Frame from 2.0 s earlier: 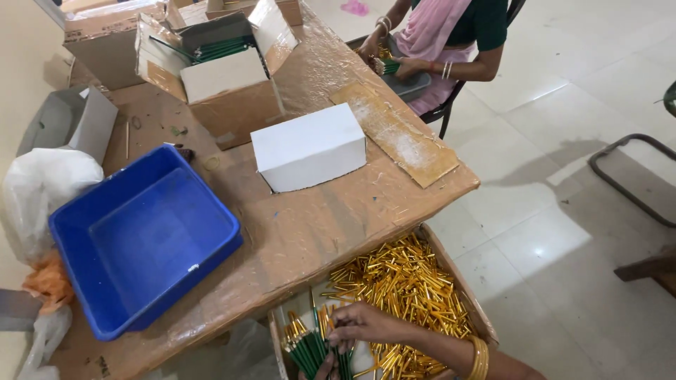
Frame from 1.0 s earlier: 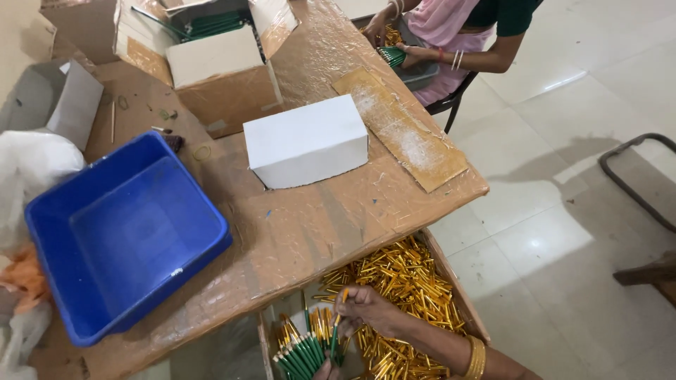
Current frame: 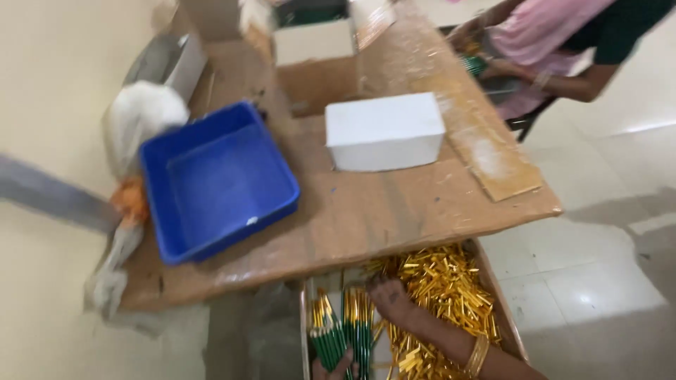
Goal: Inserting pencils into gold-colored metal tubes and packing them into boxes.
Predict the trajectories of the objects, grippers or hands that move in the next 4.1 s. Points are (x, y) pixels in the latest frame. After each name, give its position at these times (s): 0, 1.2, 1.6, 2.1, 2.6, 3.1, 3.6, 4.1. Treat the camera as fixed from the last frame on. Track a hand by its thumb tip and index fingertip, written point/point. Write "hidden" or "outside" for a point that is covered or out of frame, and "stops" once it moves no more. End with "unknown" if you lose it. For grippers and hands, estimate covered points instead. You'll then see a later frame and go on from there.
bunch of green pencils: hidden (325, 334) (328, 336) (338, 336) (328, 345) (329, 341) (325, 359) (321, 342)
right hand: (373, 290)/(371, 285) (367, 285)/(365, 286) (366, 286)/(366, 290) (353, 287)/(357, 290) (367, 284)/(371, 283) (360, 299)/(360, 304) (355, 293)/(350, 283) (356, 289)/(356, 294)

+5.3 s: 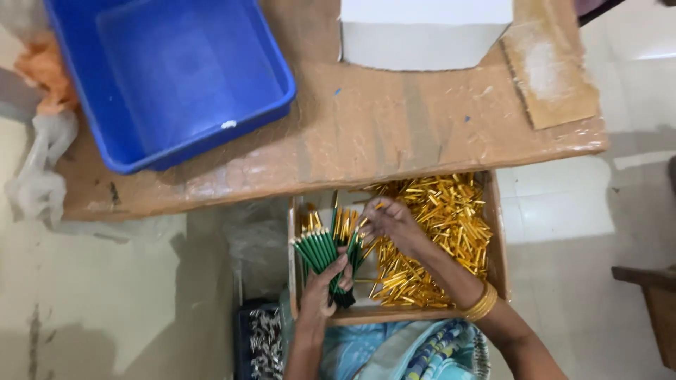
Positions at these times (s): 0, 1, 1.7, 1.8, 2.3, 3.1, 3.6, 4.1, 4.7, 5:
bunch of green pencils: (321, 253) (318, 248) (326, 245) (331, 252) (324, 261) (325, 252) (317, 262) (322, 251) (330, 248) (334, 247)
left hand: (341, 261)/(342, 250) (337, 257)/(336, 253) (350, 252)/(353, 244) (355, 253)/(355, 245) (338, 266)/(332, 257) (349, 254)/(348, 245) (333, 265)/(333, 258) (342, 255)/(344, 245) (349, 251)/(349, 245) (338, 249)/(329, 240)
right hand: (370, 211)/(366, 215) (375, 194)/(371, 189) (384, 201)/(382, 205) (380, 205)/(381, 209) (355, 204)/(354, 201) (367, 212)/(365, 214) (352, 209)/(349, 204) (370, 199)/(366, 203) (372, 209)/(371, 213) (412, 219)/(411, 191)

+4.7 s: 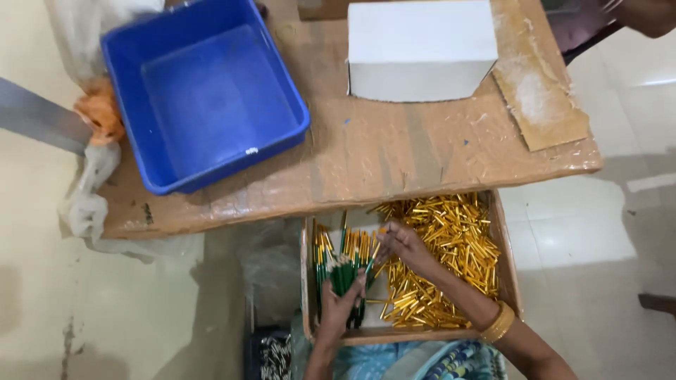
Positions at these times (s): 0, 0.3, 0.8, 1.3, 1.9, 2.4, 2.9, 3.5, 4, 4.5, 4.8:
blue plastic tray: (205, 95) (205, 95) (205, 95) (201, 93) outside (226, 378) (251, 364) (293, 354) stops
bunch of green pencils: (342, 278) (346, 276) (322, 269) (321, 269) (301, 277) (333, 271) (333, 271) (355, 304) (362, 270) (340, 264) (347, 261)
left hand: (361, 280)/(361, 274) (350, 278)/(341, 269) (341, 269)/(343, 269) (339, 269)/(341, 271) (285, 307)/(301, 286) (348, 274)/(351, 274) (351, 274)/(353, 271) (353, 290)/(353, 282) (371, 274)/(369, 271) (361, 266)/(358, 256) (365, 264)/(369, 254)
right hand: (382, 238)/(381, 241) (414, 244)/(412, 218) (392, 235)/(395, 189) (271, 160)/(263, 151) outside outside outside/(258, 373) (288, 322)/(267, 314) (391, 204)/(388, 202) (387, 216)/(388, 208) (398, 214)/(392, 216)

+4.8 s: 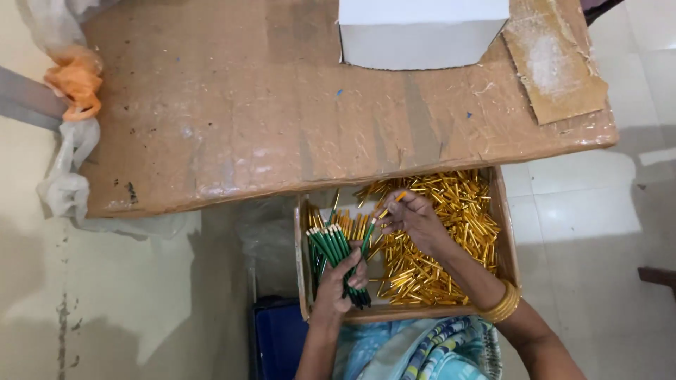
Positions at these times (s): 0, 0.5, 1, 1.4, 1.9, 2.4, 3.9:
bunch of green pencils: (335, 250) (363, 254) (322, 262) (330, 251) (334, 247) (330, 251) (343, 249)
gold metal tube: (392, 205) (382, 215) hidden hidden hidden hidden hidden
left hand: (355, 254)/(359, 243) (365, 261)/(363, 242) (339, 265)/(339, 259) (351, 254)/(355, 248) (360, 250)/(360, 245) (338, 255)/(337, 248) (369, 254)/(368, 244)
right hand: (393, 202)/(386, 204) (384, 206)/(382, 211) (378, 197)/(380, 198) (381, 207)/(377, 211) (389, 205)/(388, 210) (369, 207)/(371, 195) (385, 216)/(386, 221)

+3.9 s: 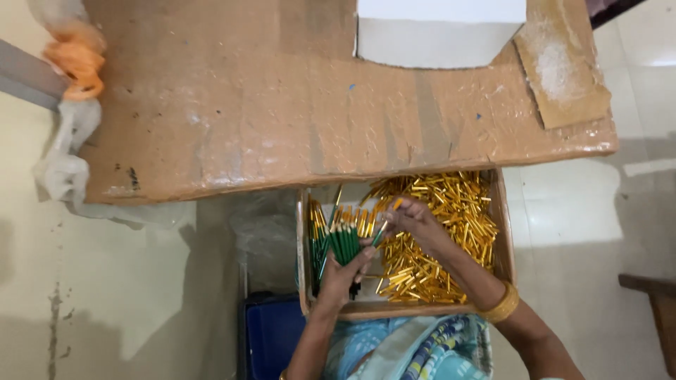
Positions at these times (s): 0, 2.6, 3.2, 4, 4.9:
bunch of green pencils: (345, 246) outside (146, 235) (336, 252) (342, 250)
brown cardboard box with lettered flap: hidden outside (196, 74) (160, 104) (160, 104)
left hand: (371, 252)/(370, 242) outside (168, 215)/(151, 199) (351, 257)/(348, 245) (364, 256)/(366, 246)

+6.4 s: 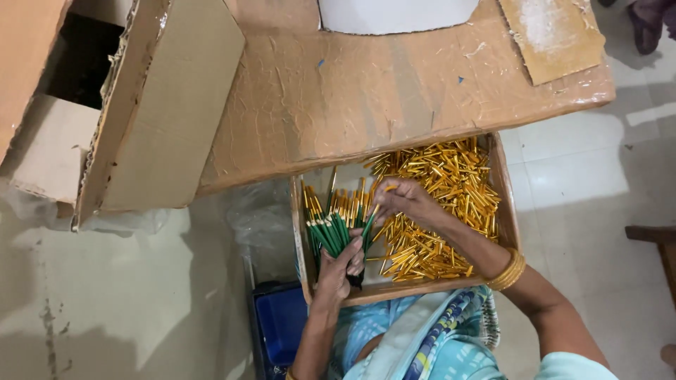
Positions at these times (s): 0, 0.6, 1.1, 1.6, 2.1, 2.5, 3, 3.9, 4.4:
bunch of green pencils: (333, 237) (332, 247) (329, 232) (325, 218) (338, 239) (360, 258) (343, 226) (337, 234) (340, 233)
gold metal tube: hidden hidden hidden hidden (395, 192) (377, 220) hidden hidden hidden
left hand: (357, 241)/(360, 231) (346, 254)/(344, 240) unknown
right hand: (382, 194)/(377, 200) (371, 175)/(369, 179) (388, 165)/(385, 146) (409, 177)/(405, 175) (396, 192)/(393, 197) (380, 213)/(381, 223) (389, 170)/(382, 167) (385, 172)/(373, 165) (386, 180)/(382, 181)

